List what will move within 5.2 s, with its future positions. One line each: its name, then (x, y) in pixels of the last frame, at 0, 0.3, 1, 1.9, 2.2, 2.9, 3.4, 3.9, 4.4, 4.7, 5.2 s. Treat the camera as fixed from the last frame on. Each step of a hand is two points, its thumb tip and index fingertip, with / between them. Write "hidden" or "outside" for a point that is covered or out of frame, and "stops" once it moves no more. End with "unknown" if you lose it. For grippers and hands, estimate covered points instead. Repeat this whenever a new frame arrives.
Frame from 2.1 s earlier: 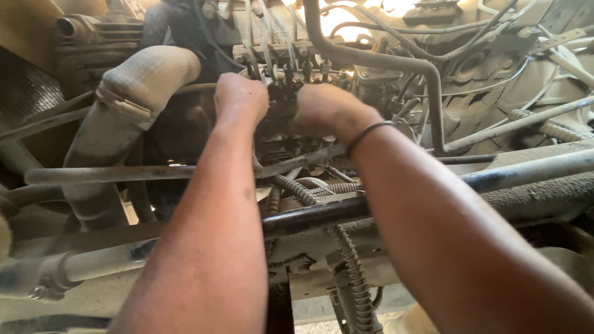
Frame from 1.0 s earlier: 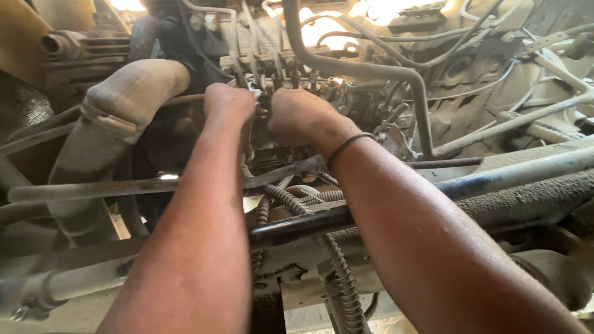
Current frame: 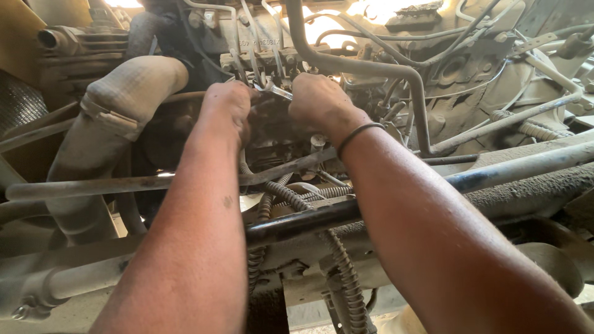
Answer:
silver double open-ended wrench: (286, 94) (285, 94) (278, 94) (263, 105) (261, 100) (262, 103) (273, 108) (263, 129) (256, 124) (283, 117) (271, 93)
left hand: (254, 89)/(259, 92) (251, 90)/(254, 93) (256, 87)/(259, 93) (252, 98)/(251, 103) (249, 93)/(251, 99) (248, 95)/(250, 95) (241, 104)/(242, 104) (240, 88)/(243, 92) (242, 87)/(246, 95) (249, 93)/(249, 96) (253, 90)/(256, 95)
right hand: (305, 108)/(305, 106) (308, 106)/(307, 103) (298, 112)/(299, 107) (261, 131)/(277, 132) (266, 116)/(272, 119) (265, 125)/(273, 124) (275, 128)/(288, 131) (252, 117)/(266, 126) (254, 121)/(258, 129) (269, 103)/(285, 106) (279, 97)/(292, 96)

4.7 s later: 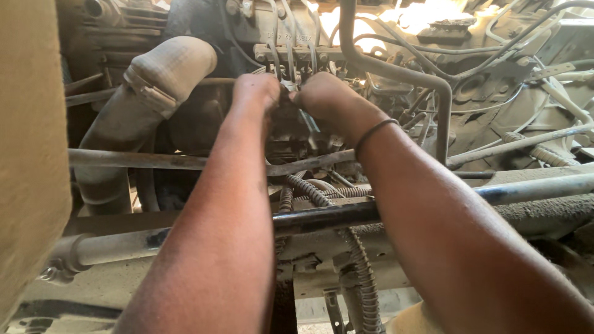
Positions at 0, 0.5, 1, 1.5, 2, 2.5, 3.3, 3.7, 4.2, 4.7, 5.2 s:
silver double open-ended wrench: (303, 115) (298, 90) (310, 94) (309, 122) (291, 123) (278, 120) (293, 121) (309, 98) (316, 103) (287, 121) (302, 100)
left hand: (273, 87)/(271, 90) (280, 85)/(281, 90) (283, 88)/(283, 93) (289, 87)/(288, 93) (282, 87)/(281, 90) (272, 88)/(269, 88) (274, 86)/(268, 94) (280, 81)/(283, 85) (276, 79)/(281, 80) (272, 72)/(267, 88) (269, 71)/(269, 85)
right hand: (292, 99)/(307, 104) (305, 94)/(317, 95) (312, 106)/(321, 99) (298, 110)/(309, 113) (295, 120)/(297, 122) (300, 132)/(289, 133) (298, 114)/(299, 112) (306, 108)/(314, 110) (323, 116)/(329, 113) (300, 131)/(288, 115) (303, 114)/(311, 111)

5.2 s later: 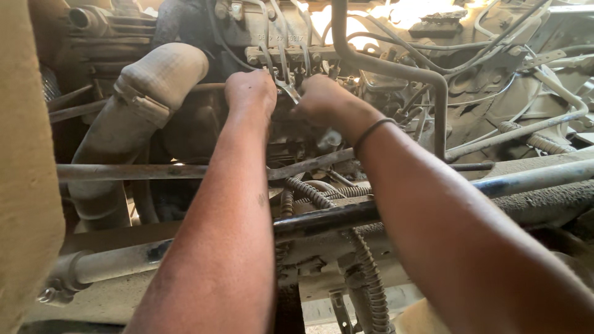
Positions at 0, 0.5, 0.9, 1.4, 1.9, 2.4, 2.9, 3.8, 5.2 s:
silver double open-ended wrench: (297, 100) (304, 87) (306, 93) (306, 91) (297, 122) (280, 118) (307, 88) (310, 108) (303, 97)
left hand: (263, 72)/(263, 86) (270, 72)/(279, 74) (282, 78)/(286, 76) (277, 78)/(284, 80) (270, 76)/(276, 84) (266, 77)/(260, 88) (270, 78)/(269, 86) (289, 100)/(291, 88) (296, 115)/(282, 75)
right hand: (299, 114)/(307, 111) (308, 96)/(320, 98) (323, 104)/(324, 100) (326, 100)/(327, 99) (311, 120)/(313, 123) (291, 136)/(295, 126) (321, 101)/(315, 100) (322, 122)/(327, 125) (299, 120)/(286, 108)

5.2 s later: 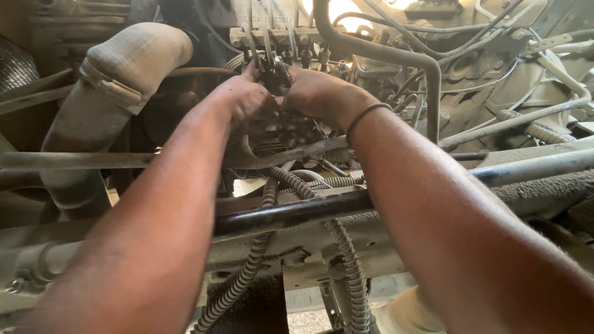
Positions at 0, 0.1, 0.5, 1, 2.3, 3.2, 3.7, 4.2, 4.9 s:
silver double open-ended wrench: (286, 83) (284, 83) (285, 88) (286, 94) (309, 115) (274, 92) (276, 89) (307, 94) (264, 105)
left hand: (280, 103)/(266, 60) (280, 104)/(267, 59) (281, 101)/(276, 60) (273, 102)/(271, 61) (288, 106)/(290, 74) (280, 97)/(278, 69) (281, 93)/(278, 74) (265, 86)/(272, 95) (270, 97)/(271, 108)
right hand: (281, 107)/(269, 95) (285, 105)/(278, 93) (274, 100)/(266, 101) (268, 116)/(264, 104) (280, 102)/(268, 96) (274, 117)/(268, 87) (265, 111)/(268, 98) (277, 111)/(291, 95) (275, 133)/(282, 134)

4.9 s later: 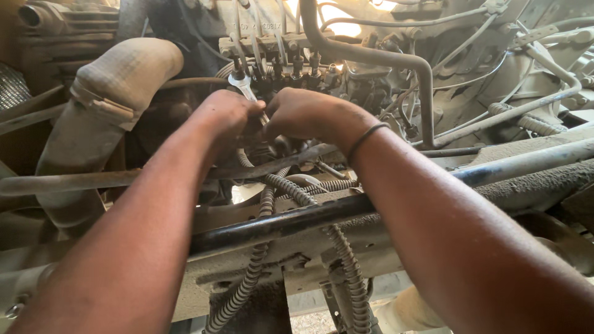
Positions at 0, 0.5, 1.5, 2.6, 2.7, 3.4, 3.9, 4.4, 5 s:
silver double open-ended wrench: (258, 110) (250, 111) (265, 112) (275, 95) (273, 91) (288, 78) (285, 86) (290, 99) (275, 98)
left hand: (264, 102)/(266, 113) (256, 99)/(253, 117) (269, 101)/(269, 114) (271, 101)/(253, 109) (267, 112)/(260, 108) (266, 134)/(249, 130) (265, 132)/(252, 130) (264, 138)/(248, 133) (264, 139)/(249, 137)
right hand: (270, 138)/(277, 139) (244, 167)/(248, 155) (277, 155)/(290, 144) (274, 109)/(291, 108) (268, 111)/(291, 110) (276, 82)/(305, 87) (284, 97)/(299, 100) (289, 107)/(295, 104) (265, 109)/(293, 119)

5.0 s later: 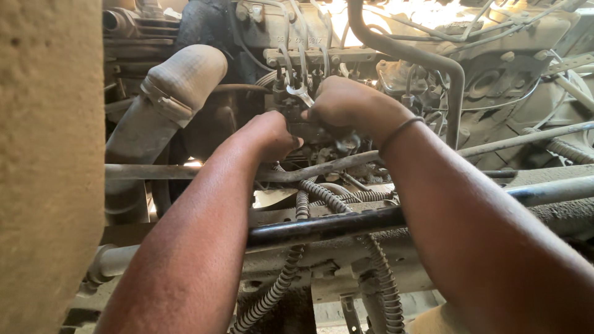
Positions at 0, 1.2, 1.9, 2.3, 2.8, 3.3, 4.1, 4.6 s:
silver double open-ended wrench: (314, 108) (320, 95) (319, 85) (316, 115) (312, 122) (301, 115) (321, 107) (330, 105)
right hand: (303, 117)/(328, 128) (324, 107)/(329, 106) (332, 96)/(331, 96) (306, 123)/(321, 133) (295, 106)/(307, 117) (292, 95)/(292, 105) (308, 110)/(319, 116) (321, 116)/(331, 111)

